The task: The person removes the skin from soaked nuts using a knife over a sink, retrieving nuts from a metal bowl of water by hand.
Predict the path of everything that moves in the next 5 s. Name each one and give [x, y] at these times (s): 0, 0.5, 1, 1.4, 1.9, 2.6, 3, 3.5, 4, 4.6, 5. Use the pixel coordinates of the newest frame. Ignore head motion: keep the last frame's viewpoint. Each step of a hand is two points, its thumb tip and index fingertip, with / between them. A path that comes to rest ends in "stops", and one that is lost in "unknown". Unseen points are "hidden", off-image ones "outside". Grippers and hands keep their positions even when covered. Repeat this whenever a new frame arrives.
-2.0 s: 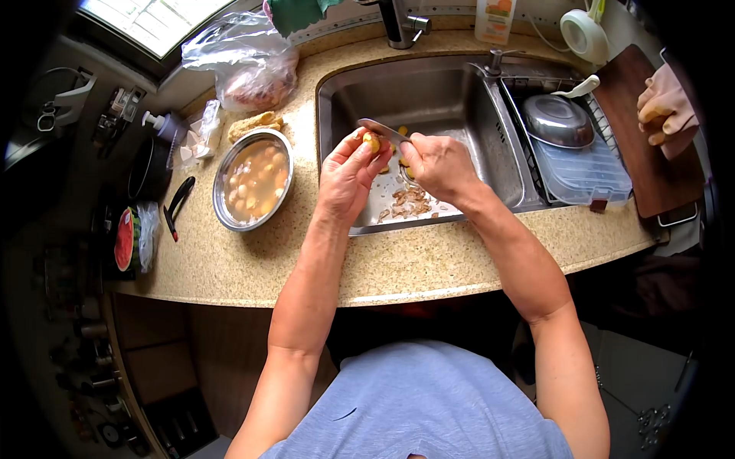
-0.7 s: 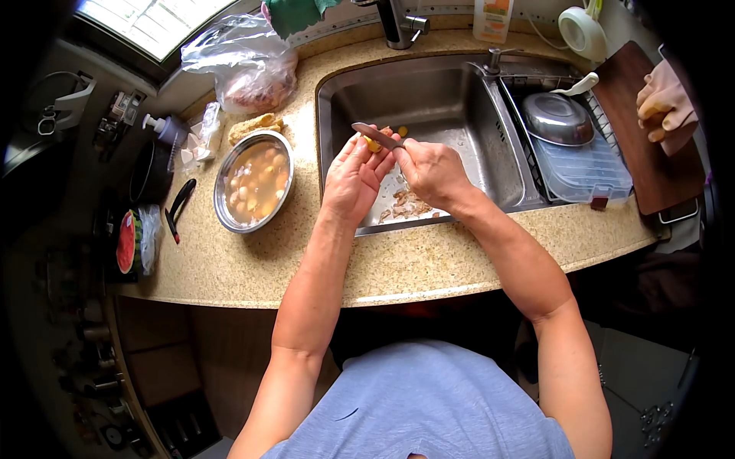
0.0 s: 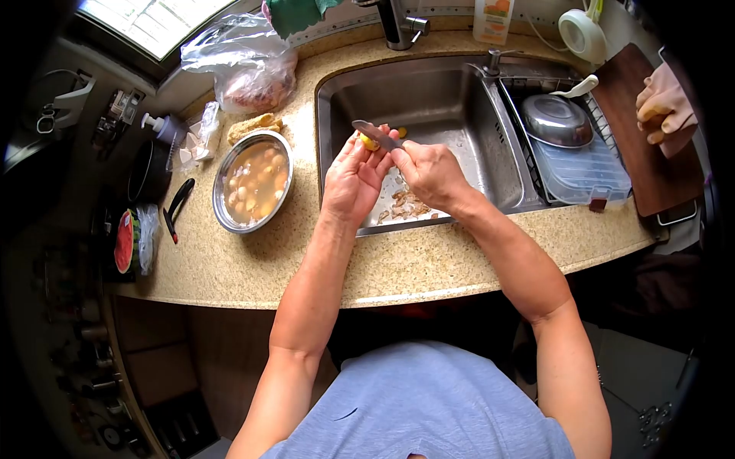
left hand: [359, 139]/[370, 126] [364, 142]/[368, 128] [365, 143]/[366, 131] [362, 141]/[365, 128] [362, 141]/[367, 127] [363, 142]/[371, 126] [365, 142]/[372, 128] [367, 145]/[373, 128] [368, 145]/[376, 128] [369, 143]/[375, 130] [373, 148]/[376, 130]

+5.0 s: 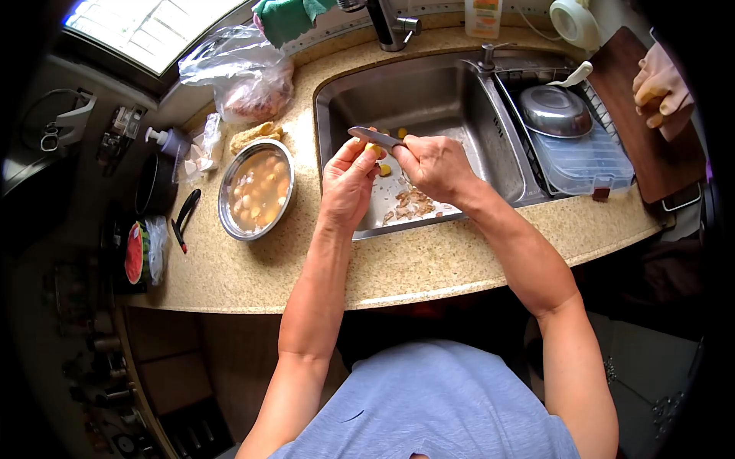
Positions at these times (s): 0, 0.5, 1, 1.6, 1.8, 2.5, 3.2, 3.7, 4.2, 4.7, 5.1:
steel knife: [380, 138] [383, 133] [384, 134] [383, 135] [381, 135] [401, 124] [413, 112] [378, 138] [383, 135] [383, 138] [389, 134]
right hand: [398, 148]/[411, 158] [399, 146]/[410, 159] [397, 149]/[407, 159] [395, 150]/[408, 162] [396, 148]/[407, 162] [394, 147]/[399, 150] [404, 134]/[405, 137] [394, 150]/[407, 157] [397, 149]/[406, 163] [396, 152]/[408, 163] [399, 148]/[410, 159]

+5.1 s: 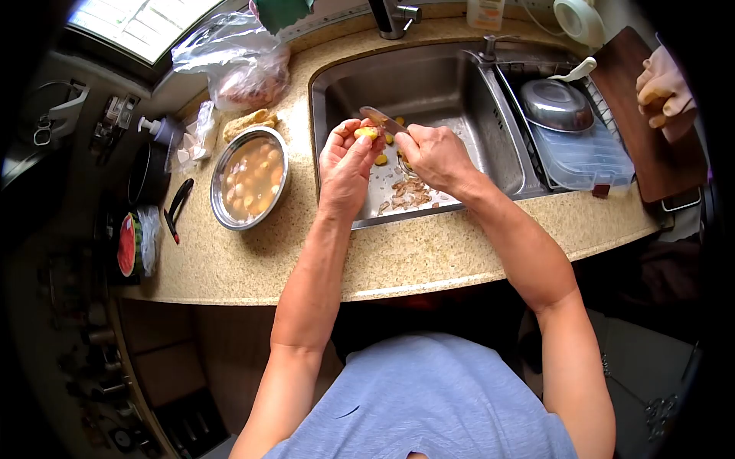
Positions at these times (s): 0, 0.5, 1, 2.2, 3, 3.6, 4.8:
steel knife: [387, 122] [399, 110] [374, 129] [380, 116] [381, 120] [405, 107] [384, 125]
yellow chestnut: [366, 134] [381, 136] [366, 134] [364, 129] [364, 131] [378, 137] [363, 138]
left hand: [365, 136]/[360, 123] [377, 137]/[377, 121] [367, 134]/[357, 119] [361, 134]/[361, 122] [364, 136]/[358, 126] [378, 142]/[376, 127] [372, 142]/[363, 129]
right hand: [397, 136]/[408, 147] [395, 133]/[403, 135] [395, 143]/[405, 144] [393, 134]/[401, 133] [396, 139]/[407, 144] [401, 127]/[409, 129] [398, 142]/[410, 150]

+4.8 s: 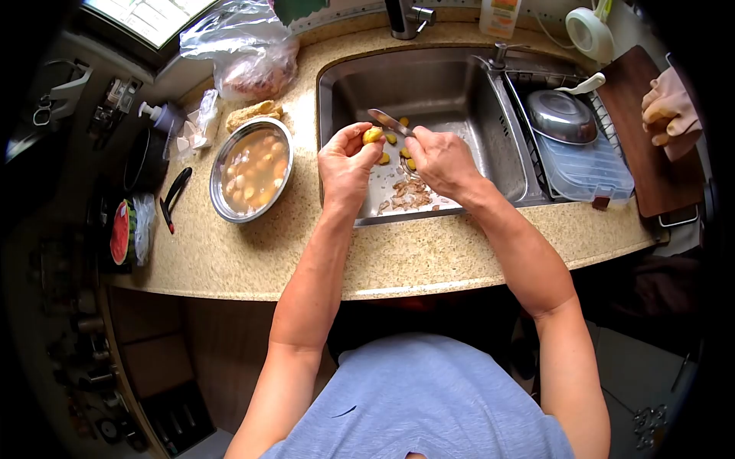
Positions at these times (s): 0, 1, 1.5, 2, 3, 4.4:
steel knife: [394, 124] [403, 111] [384, 129] [388, 124] [393, 123] [394, 126]
right hand: [407, 142]/[418, 151] [406, 130]/[416, 129] [402, 144]/[413, 152] [404, 140]/[412, 150] [406, 140]/[415, 149] [406, 142]/[417, 153]

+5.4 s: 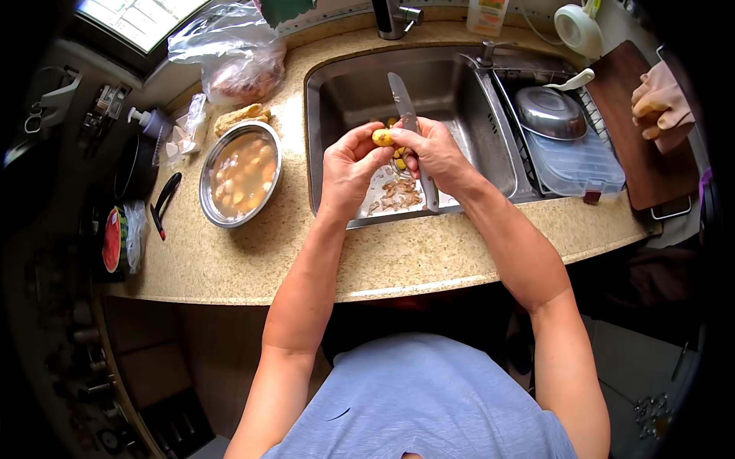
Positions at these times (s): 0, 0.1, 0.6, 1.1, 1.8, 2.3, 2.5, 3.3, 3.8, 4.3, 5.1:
steel knife: [409, 117] [408, 116] [384, 119] [376, 127] [376, 129] [378, 120] [386, 119] [382, 121] [380, 123] [378, 126] [384, 117]
yellow chestnut: [382, 138] [381, 136] [369, 135] [364, 137] [366, 139] [365, 133] [365, 134] [369, 133] [372, 134] [373, 135] [359, 135]
left hand: [391, 150]/[383, 124] [388, 147]/[383, 123] [375, 145]/[375, 128] [372, 143]/[373, 126] [378, 144]/[376, 130] [371, 138]/[375, 124] [369, 138]/[373, 123] [364, 134]/[379, 126] [367, 134]/[381, 127] [369, 137]/[381, 126] [366, 143]/[364, 122]
right hand: [391, 131]/[392, 139] [391, 131]/[393, 138] [398, 132]/[409, 142] [394, 138]/[404, 147] [397, 137]/[410, 147] [398, 132]/[410, 142] [400, 132]/[412, 142] [398, 132]/[408, 142] [397, 132]/[407, 143] [396, 135]/[407, 145] [400, 129]/[411, 140]

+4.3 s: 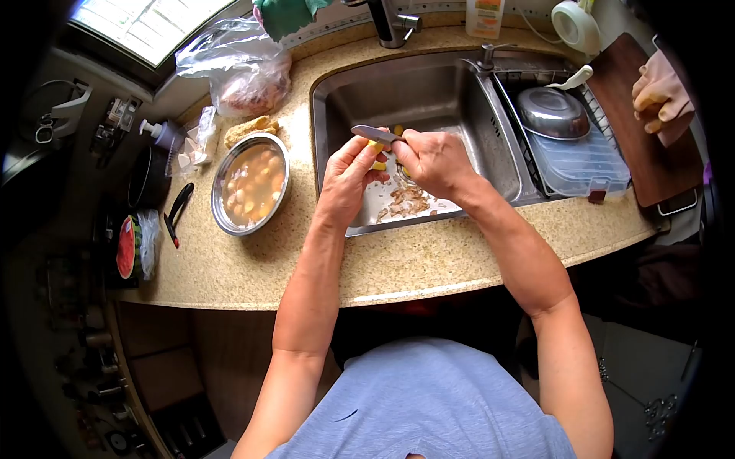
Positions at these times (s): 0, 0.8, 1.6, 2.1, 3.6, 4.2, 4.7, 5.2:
yellow chestnut: [376, 143] [362, 144] [361, 146] [362, 141] [369, 148] stops
left hand: [371, 146]/[383, 135] [369, 152]/[367, 132] [374, 152]/[358, 133] [358, 143]/[358, 130] [379, 155]/[369, 133] stops

